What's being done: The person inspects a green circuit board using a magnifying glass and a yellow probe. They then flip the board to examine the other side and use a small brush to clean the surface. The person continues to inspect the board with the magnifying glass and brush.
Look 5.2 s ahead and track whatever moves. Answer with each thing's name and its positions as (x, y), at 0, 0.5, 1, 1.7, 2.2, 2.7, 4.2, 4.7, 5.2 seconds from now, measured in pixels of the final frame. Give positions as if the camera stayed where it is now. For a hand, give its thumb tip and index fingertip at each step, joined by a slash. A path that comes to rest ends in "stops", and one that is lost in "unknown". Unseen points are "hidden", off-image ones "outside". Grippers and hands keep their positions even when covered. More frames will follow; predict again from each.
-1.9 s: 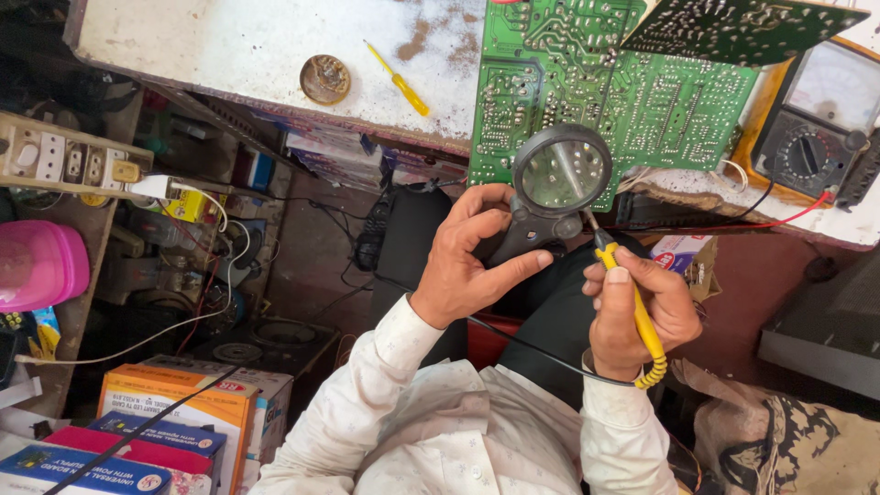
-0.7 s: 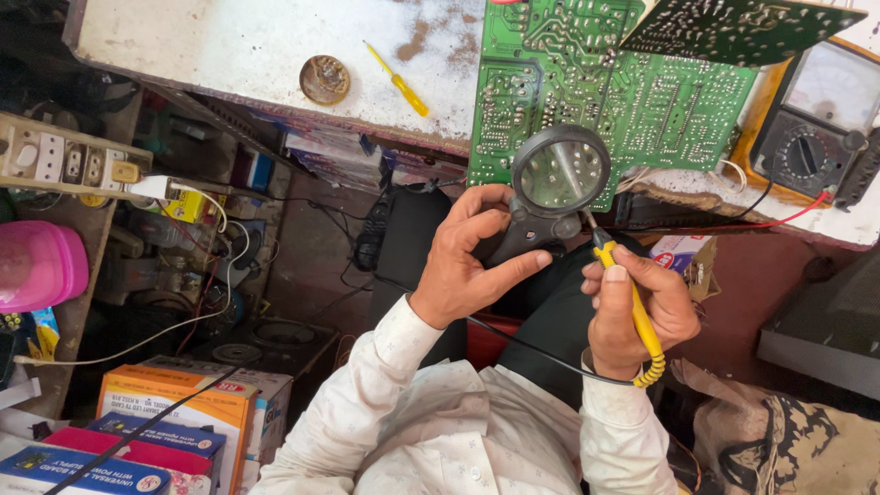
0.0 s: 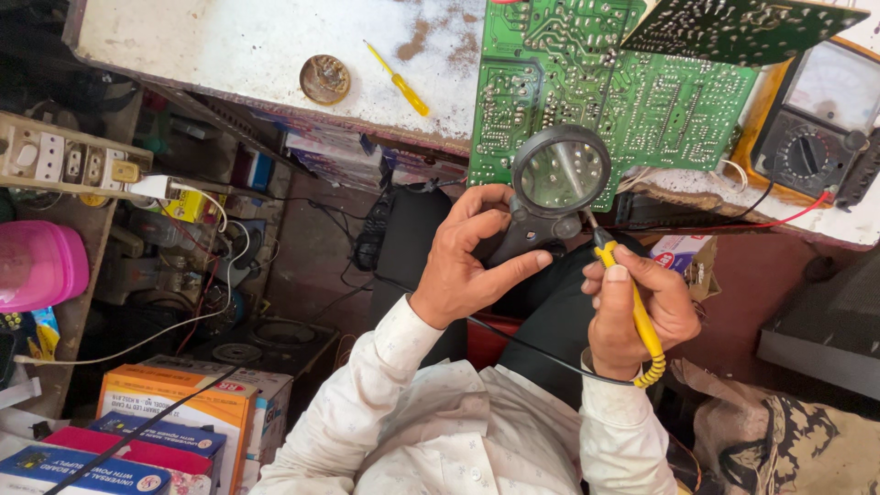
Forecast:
right hand: (622, 268)/(624, 255) (629, 270)/(630, 259) (626, 268)/(627, 257) (631, 268)/(630, 255) (628, 271)/(631, 260) (630, 268)/(629, 255) (637, 255)/(633, 245) (630, 258)/(627, 247) (627, 256)/(627, 245)

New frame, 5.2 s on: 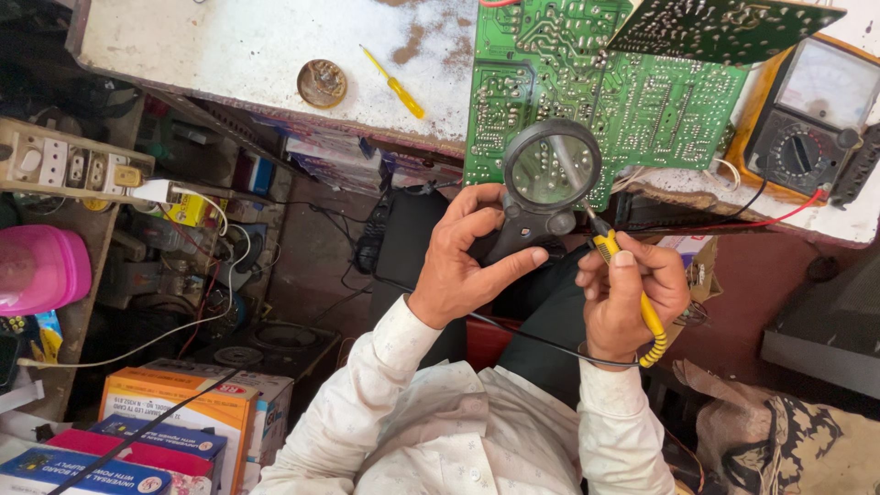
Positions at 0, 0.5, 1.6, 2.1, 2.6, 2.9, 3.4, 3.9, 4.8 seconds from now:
yellow-handled soldering iron: (615, 253) (611, 260) (584, 265) (592, 262) stops
right hand: (623, 253)/(623, 243) (621, 264)/(620, 251) (582, 269)/(587, 251) (594, 265)/(596, 250) (602, 266)/(607, 251) (593, 267)/(596, 250) (591, 264)/(594, 247) (592, 264)/(598, 247) (600, 266)/(606, 248)

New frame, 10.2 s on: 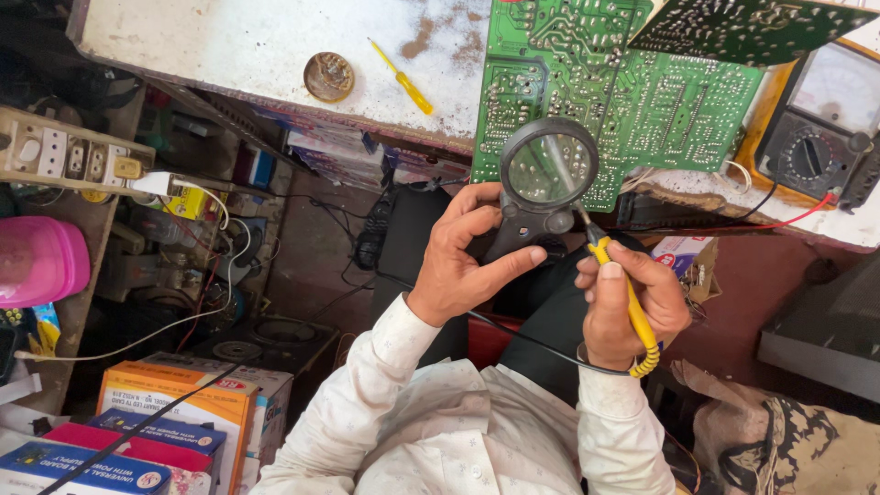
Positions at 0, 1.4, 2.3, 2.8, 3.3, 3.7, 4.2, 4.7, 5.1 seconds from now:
yellow-handled soldering iron: (608, 260) (605, 260) (604, 258) (600, 259) (601, 261) (600, 261) (601, 259) (661, 277) (733, 297)
right hand: (615, 265)/(618, 252) (615, 265)/(617, 253) (613, 266)/(613, 251) (608, 262)/(607, 249) (609, 265)/(611, 252) (609, 264)/(608, 251) (610, 262)/(609, 249) (685, 285)/(677, 271) (754, 317)/(748, 296)

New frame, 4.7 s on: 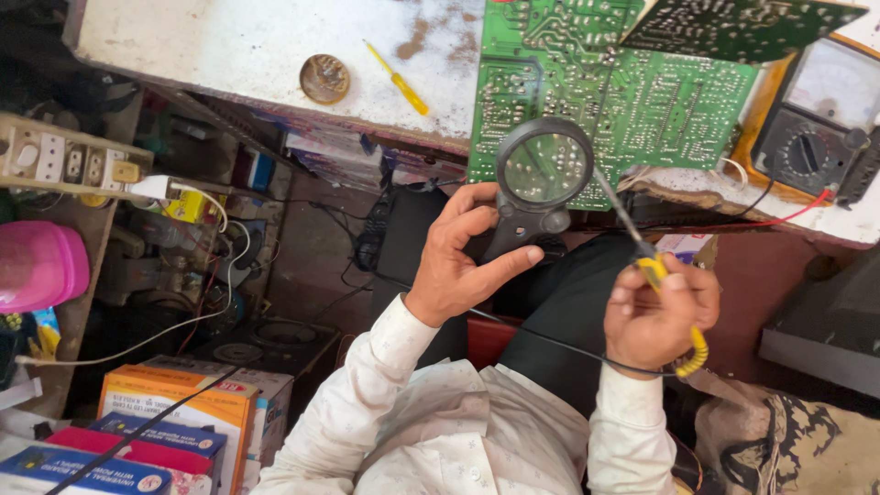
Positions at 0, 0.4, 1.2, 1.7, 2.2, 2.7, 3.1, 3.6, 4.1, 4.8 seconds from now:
black magnifying glass: (535, 190) (531, 198) (532, 194) (392, 201) (297, 209) (511, 173) (522, 182) stops
yellow-handled soldering iron: (655, 272) (727, 291) (634, 272) (532, 204) (401, 134) (631, 258) (612, 248) (608, 248) (611, 248) (702, 273)
left hand: (537, 256)/(513, 227) (540, 261)/(521, 235) (532, 261)/(507, 232) (435, 256)/(415, 229) (355, 241)/(342, 232) (517, 234)/(491, 214) (528, 246)/(500, 218) (529, 246)/(503, 218) (530, 248)/(505, 220) (534, 249)/(512, 223)
right hand: (679, 279)/(671, 266) (749, 311)/(742, 290) (651, 284)/(650, 271) (541, 198)/(535, 183) (398, 131)/(397, 118) (649, 265)/(644, 252) (623, 258)/(620, 242) (619, 256)/(618, 240) (622, 256)/(620, 241) (724, 285)/(711, 276)

